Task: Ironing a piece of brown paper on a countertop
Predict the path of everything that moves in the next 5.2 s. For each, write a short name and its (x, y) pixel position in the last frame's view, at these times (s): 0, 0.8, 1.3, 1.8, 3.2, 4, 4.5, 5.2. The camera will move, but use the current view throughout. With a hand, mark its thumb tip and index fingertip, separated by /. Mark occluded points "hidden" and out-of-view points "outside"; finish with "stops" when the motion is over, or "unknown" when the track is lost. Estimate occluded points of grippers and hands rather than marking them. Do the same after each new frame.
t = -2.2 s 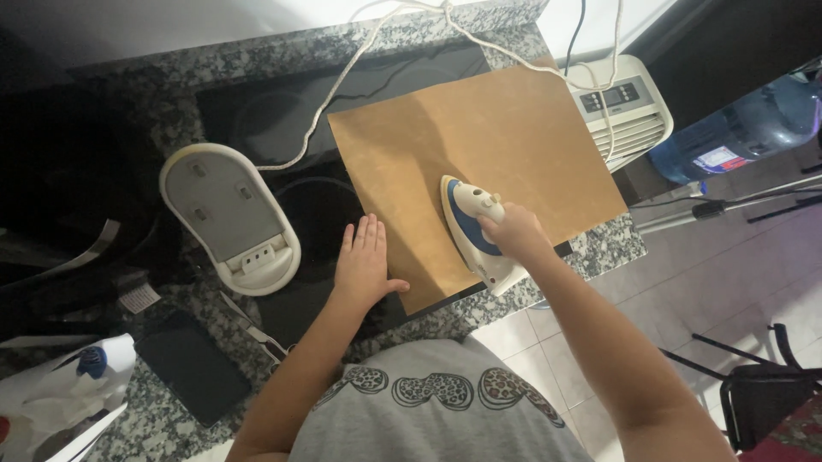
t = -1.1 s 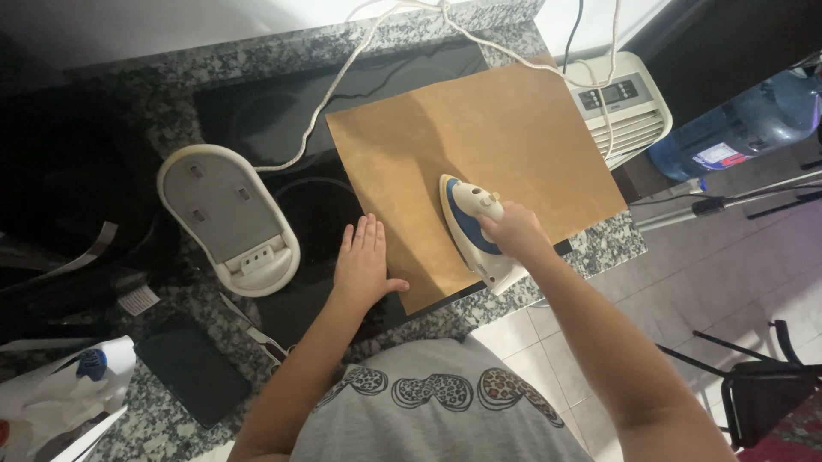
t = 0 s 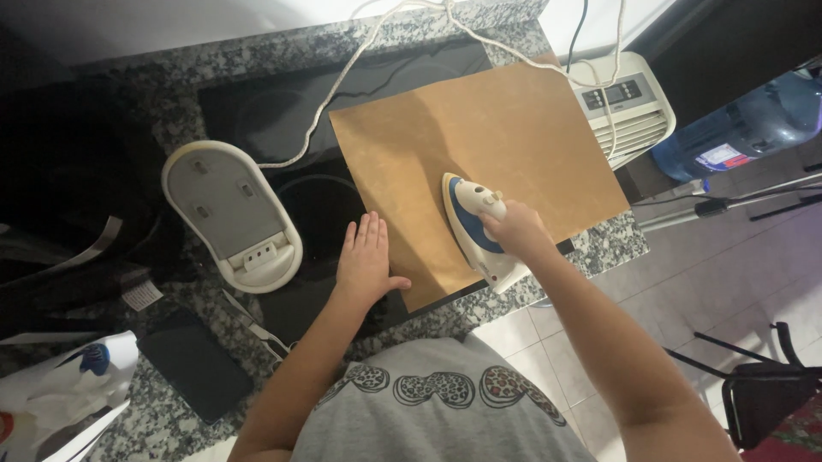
left hand: (410, 287)/(381, 222) (407, 285)/(381, 221) (350, 306)/(341, 288) (229, 359)/(159, 355) (203, 334)/(147, 343) (400, 296)/(367, 228) stops

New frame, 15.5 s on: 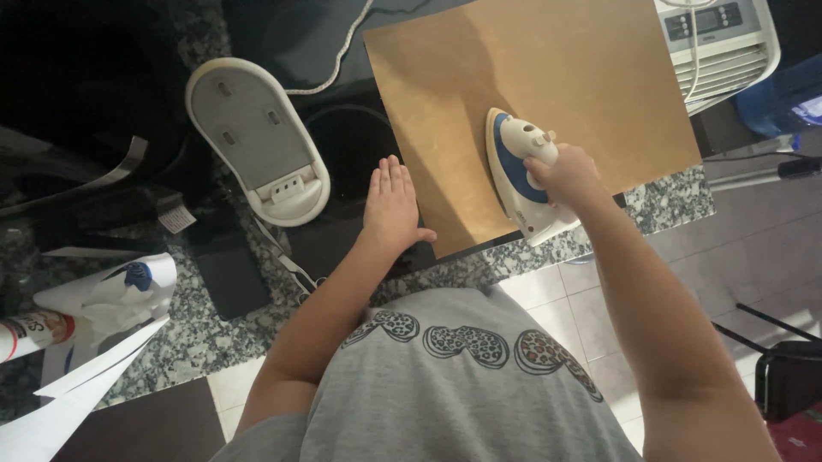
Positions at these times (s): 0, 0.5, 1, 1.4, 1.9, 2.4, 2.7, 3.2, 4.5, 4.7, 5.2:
left hand: (435, 242)/(403, 169) (434, 240)/(402, 168) (433, 240)/(402, 169) (435, 241)/(402, 168) (427, 268)/(414, 214) (320, 273)/(304, 256) (267, 281)/(199, 264) (268, 278)/(187, 271) (250, 249)/(176, 251) (253, 249)/(170, 252) (415, 237)/(407, 200)

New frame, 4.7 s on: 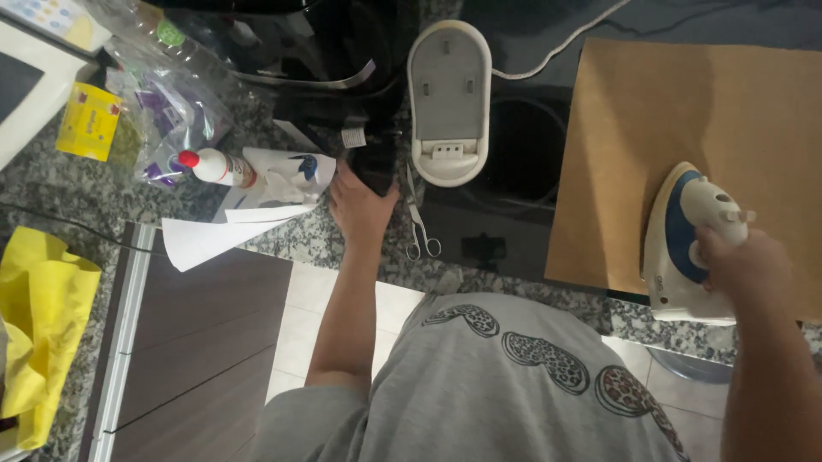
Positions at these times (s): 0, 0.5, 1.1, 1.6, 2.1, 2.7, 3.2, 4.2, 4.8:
left hand: (396, 187)/(341, 160) (539, 245)/(552, 208) (557, 258)/(556, 192) (557, 261)/(558, 191) (557, 261)/(567, 189) stops
right hand: (702, 232)/(724, 259) (702, 234)/(727, 253) (703, 231)/(727, 255) (701, 228)/(721, 250) (705, 229)/(722, 239) (701, 226)/(725, 239) (703, 229)/(726, 238) (699, 228)/(726, 235) (699, 229)/(720, 242)

